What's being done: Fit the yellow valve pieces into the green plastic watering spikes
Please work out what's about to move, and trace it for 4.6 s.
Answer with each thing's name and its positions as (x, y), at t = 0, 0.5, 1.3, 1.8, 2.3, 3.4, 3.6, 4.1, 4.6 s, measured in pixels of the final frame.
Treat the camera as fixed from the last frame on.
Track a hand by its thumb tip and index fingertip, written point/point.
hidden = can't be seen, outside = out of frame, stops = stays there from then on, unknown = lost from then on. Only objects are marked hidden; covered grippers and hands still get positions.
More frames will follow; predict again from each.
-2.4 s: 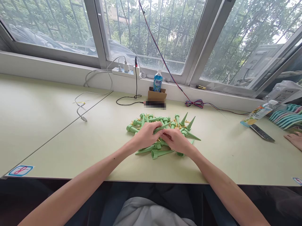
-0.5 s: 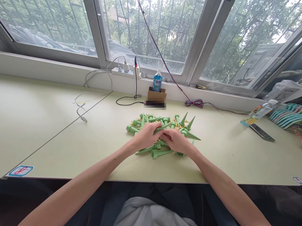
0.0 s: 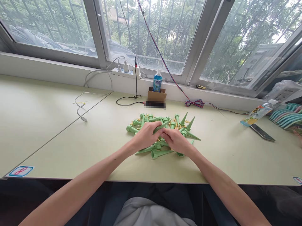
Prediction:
right hand: (162, 134)/(166, 139) (162, 134)/(166, 140) (162, 134)/(164, 140) (163, 132)/(165, 140) (160, 132)/(162, 136) (163, 130)/(165, 136) (161, 131)/(162, 133) (162, 132)/(164, 130) (162, 131)/(162, 134)

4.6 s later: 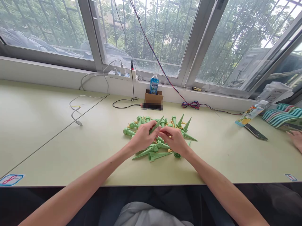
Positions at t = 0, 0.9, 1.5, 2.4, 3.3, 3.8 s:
right hand: (159, 133)/(160, 136) (158, 134)/(161, 135) (159, 132)/(160, 133) (158, 135)/(162, 139) (158, 136)/(164, 142) (159, 135)/(163, 142)

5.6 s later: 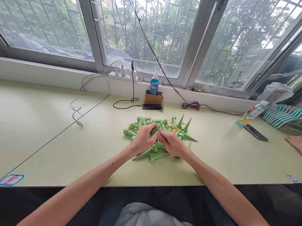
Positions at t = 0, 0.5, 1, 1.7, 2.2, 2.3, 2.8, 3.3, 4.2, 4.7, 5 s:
green plastic watering spike: (157, 128) (159, 129) (182, 118) (201, 115) (195, 117) (194, 118) (191, 120) (193, 122) stops
small yellow valve piece: hidden hidden (179, 124) (197, 120) (194, 122) (193, 122) hidden hidden hidden hidden hidden
left hand: (161, 130)/(153, 135) (161, 131)/(157, 136) (161, 128)/(157, 117) (162, 129)/(159, 122) (162, 130)/(159, 124) (162, 130)/(159, 124) (162, 130)/(160, 125) (162, 130)/(160, 125) (160, 131)/(160, 127) (160, 131)/(160, 127) (160, 128)/(157, 116)
right hand: (158, 136)/(163, 143) (164, 127)/(163, 125) (193, 113)/(188, 118) (210, 107)/(207, 113) (200, 108)/(199, 114) (198, 108)/(198, 114) (195, 110)/(194, 113) (192, 112)/(191, 114) (162, 135)/(160, 127) (163, 134)/(161, 126) (163, 129)/(164, 122)

